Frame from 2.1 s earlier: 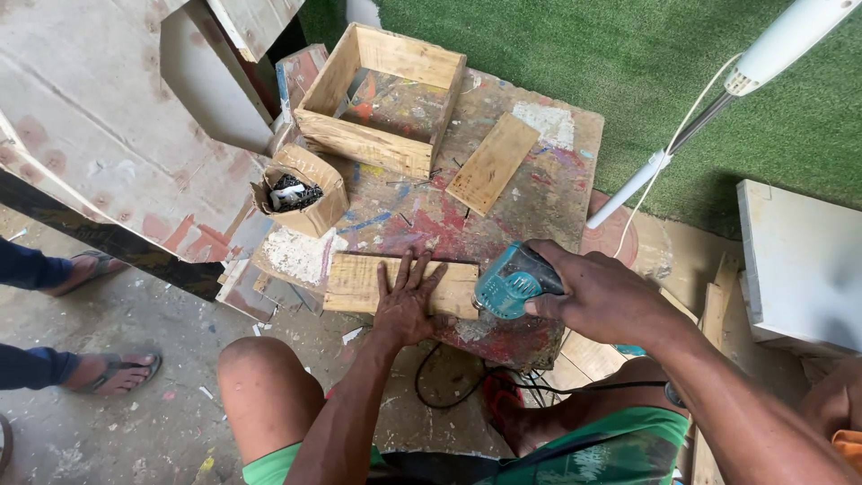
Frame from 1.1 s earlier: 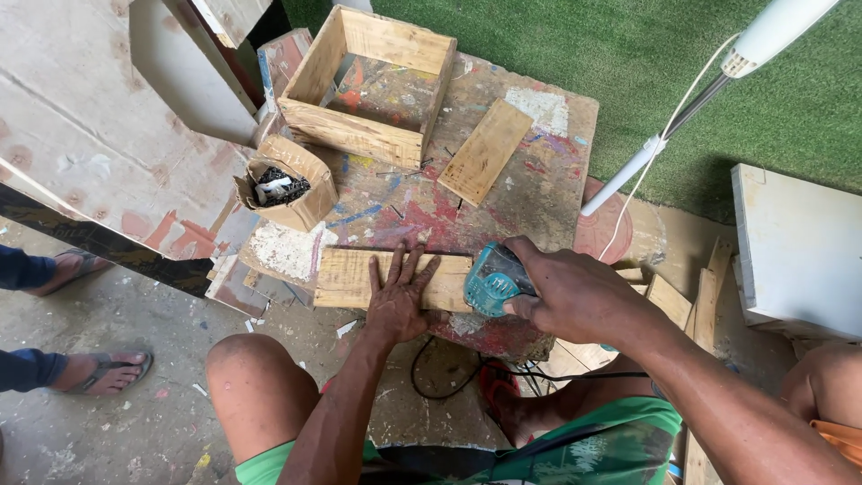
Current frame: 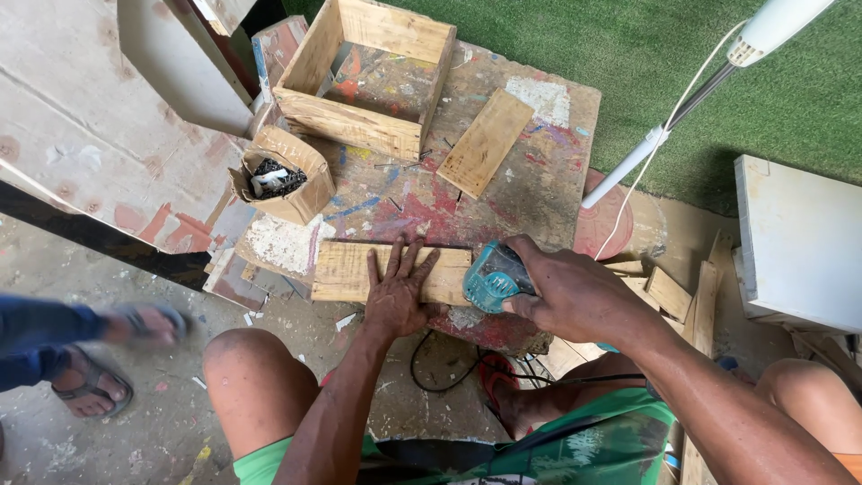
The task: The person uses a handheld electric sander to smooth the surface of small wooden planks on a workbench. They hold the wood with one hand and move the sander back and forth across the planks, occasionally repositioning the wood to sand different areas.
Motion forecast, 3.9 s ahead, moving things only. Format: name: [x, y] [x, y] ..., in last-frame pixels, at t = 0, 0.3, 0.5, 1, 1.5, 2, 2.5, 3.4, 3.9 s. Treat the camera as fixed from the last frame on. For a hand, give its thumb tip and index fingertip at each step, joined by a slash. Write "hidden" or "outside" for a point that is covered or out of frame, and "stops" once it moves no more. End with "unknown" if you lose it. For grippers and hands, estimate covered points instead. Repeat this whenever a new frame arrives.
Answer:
teal electric drill: [501, 280] [500, 282] [496, 280] [529, 255] [556, 271] [546, 279] [544, 283] [508, 241] [509, 242]
wooden plank with dark grain marks: [392, 273] [391, 272] [390, 274] [392, 273] [394, 245] [399, 262] [398, 270] [394, 281] [394, 281]
left hand: [449, 312]/[437, 252] [446, 308]/[437, 253] [443, 306]/[436, 252] [445, 307]/[437, 252] [437, 264]/[422, 197] [389, 248]/[338, 251] [409, 308]/[432, 248] [428, 319]/[427, 256] [426, 318]/[427, 255]
right hand: [509, 303]/[508, 251] [508, 304]/[502, 255] [504, 307]/[496, 251] [542, 284]/[533, 218] [568, 295]/[567, 237] [552, 300]/[550, 247] [552, 304]/[545, 248] [514, 258]/[517, 204] [514, 259]/[519, 205]

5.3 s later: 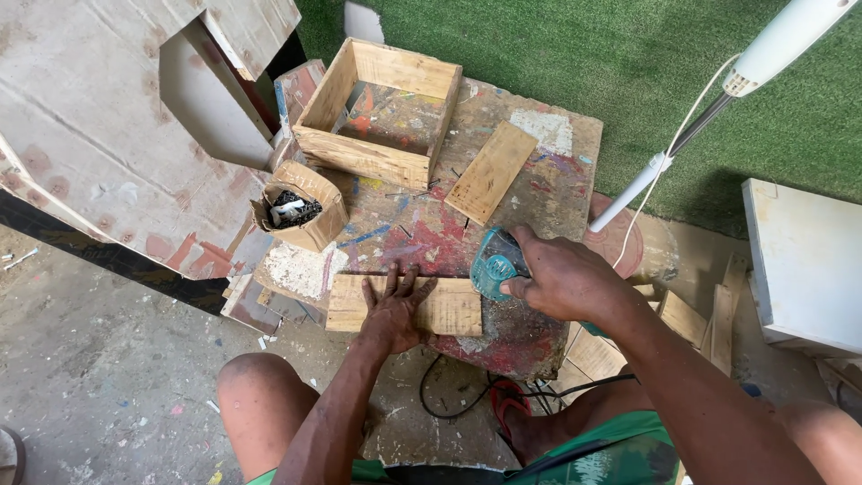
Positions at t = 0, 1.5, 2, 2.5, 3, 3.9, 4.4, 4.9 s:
teal electric drill: [504, 265] [501, 267] [523, 267] [511, 275] [510, 277] [502, 276] [498, 281] [523, 260]
left hand: [430, 340]/[435, 281] [434, 341]/[434, 280] [426, 323]/[427, 272] stops
right hand: [511, 279]/[513, 234] [505, 286]/[511, 243] [529, 286]/[530, 231] [519, 294]/[518, 241] [515, 296]/[516, 245] [508, 298]/[509, 249] [508, 304]/[507, 253] [524, 286]/[527, 238]

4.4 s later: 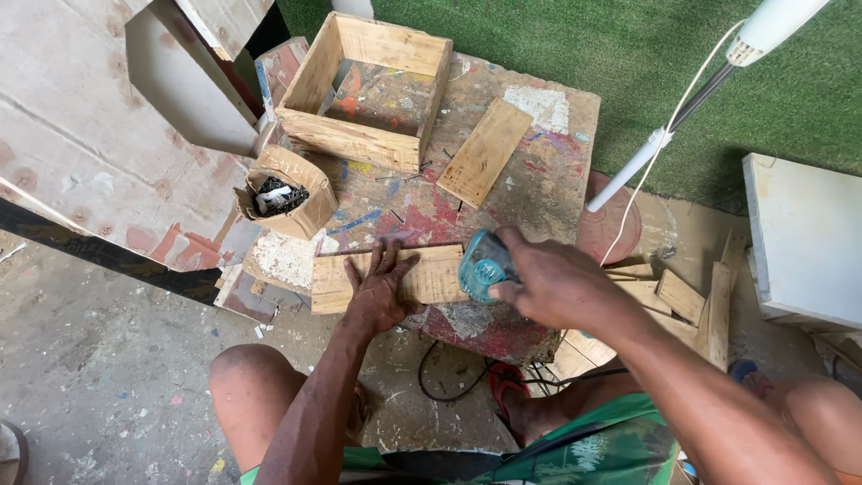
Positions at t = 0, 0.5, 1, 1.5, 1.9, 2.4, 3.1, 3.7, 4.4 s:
teal electric drill: [490, 268] [515, 246] [501, 258] [499, 259] [500, 260] [499, 267] [500, 269] [491, 273] [489, 272]
right hand: [500, 291]/[499, 238] [516, 274]/[519, 223] [505, 275]/[507, 230] [503, 274]/[506, 227] [501, 279]/[504, 227] [502, 284]/[502, 232] [507, 287]/[505, 236] [501, 294]/[499, 240] [498, 297]/[498, 241]

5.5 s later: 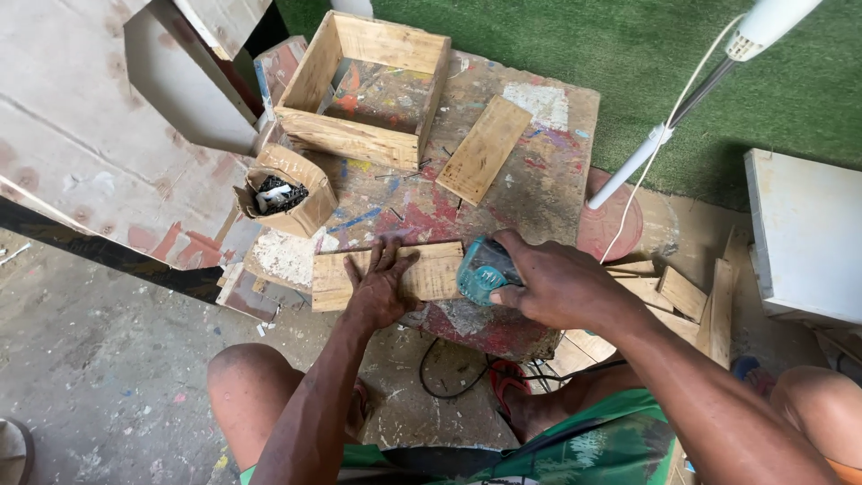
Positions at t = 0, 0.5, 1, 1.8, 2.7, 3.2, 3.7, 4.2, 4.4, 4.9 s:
teal electric drill: [490, 272] [488, 268] [549, 229] [526, 287] [494, 261] stops
wooden plank with dark grain marks: [389, 275] [390, 275] [390, 278] [437, 198] [457, 172] stops
left hand: [421, 306]/[416, 256] [421, 306]/[417, 255] [418, 308]/[417, 256] [478, 206]/[450, 174] [471, 275]/[444, 244] [474, 276]/[444, 243] [479, 275]/[447, 242] stops
right hand: [499, 294]/[495, 242] [493, 293]/[494, 242] [554, 249]/[564, 181] [549, 294]/[542, 283] [673, 288]/[674, 274] [588, 333]/[610, 298] [586, 345]/[595, 317] unknown

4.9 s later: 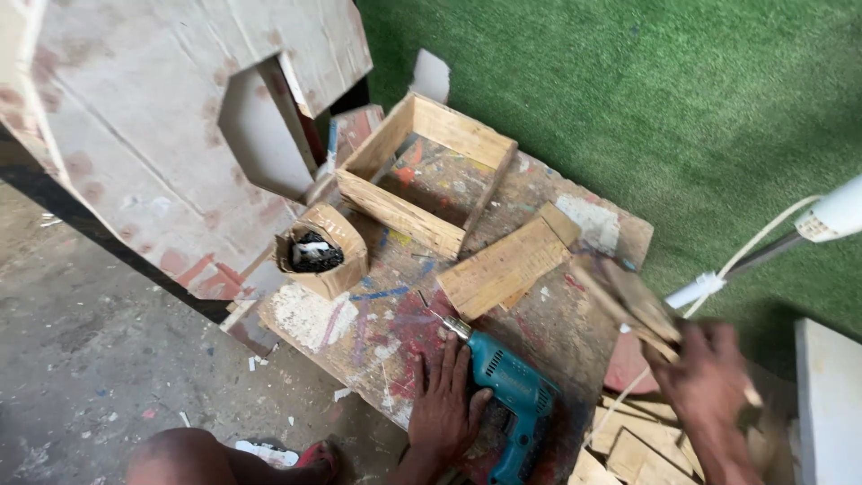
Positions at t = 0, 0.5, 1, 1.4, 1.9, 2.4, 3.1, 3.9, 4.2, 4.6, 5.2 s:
teal electric drill: [513, 388] [513, 388] [520, 400] [538, 401] [556, 393] [561, 398] [576, 403] [534, 414] [533, 414] [511, 408] [485, 400]
smooth pale wooden plank: [622, 310] [518, 294] [547, 302] [550, 281] [572, 343] [404, 362] [377, 364] [380, 360] [378, 364] stops
stack of short wooden planks: [638, 299] [539, 229] [533, 224] stops
left hand: [493, 389]/[469, 344] [493, 393]/[470, 349] [497, 371]/[487, 340] [534, 337]/[495, 272] [548, 379]/[515, 309] [343, 396]/[359, 314] [440, 407]/[427, 333] [434, 404]/[422, 327] [436, 407]/[422, 332] stops
right hand: [647, 353]/[677, 319] [553, 320]/[571, 269] [524, 419]/[547, 394] [554, 428]/[568, 421] [592, 430]/[566, 409] [576, 422]/[556, 413] [582, 448]/[603, 400] [548, 458]/[548, 377] [546, 458]/[546, 378] [538, 451]/[524, 366] [509, 431]/[502, 354]

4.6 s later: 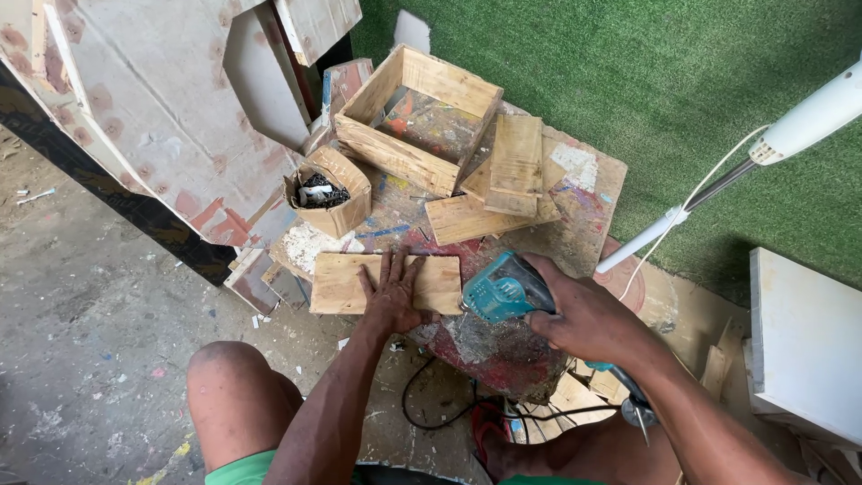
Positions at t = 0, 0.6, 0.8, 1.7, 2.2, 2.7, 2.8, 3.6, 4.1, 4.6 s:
teal electric drill: [510, 290] [488, 289] [489, 286] [491, 289] [493, 289] [492, 288] [492, 289] [490, 288] [489, 287] [508, 247]
right hand: [535, 316]/[520, 257] [511, 306]/[500, 251] [509, 304]/[502, 247] [515, 304]/[509, 247] [515, 305]/[510, 246] [514, 304]/[509, 246] [515, 305]/[509, 247] [510, 306]/[496, 254] [506, 305]/[493, 255] [523, 275]/[511, 219]

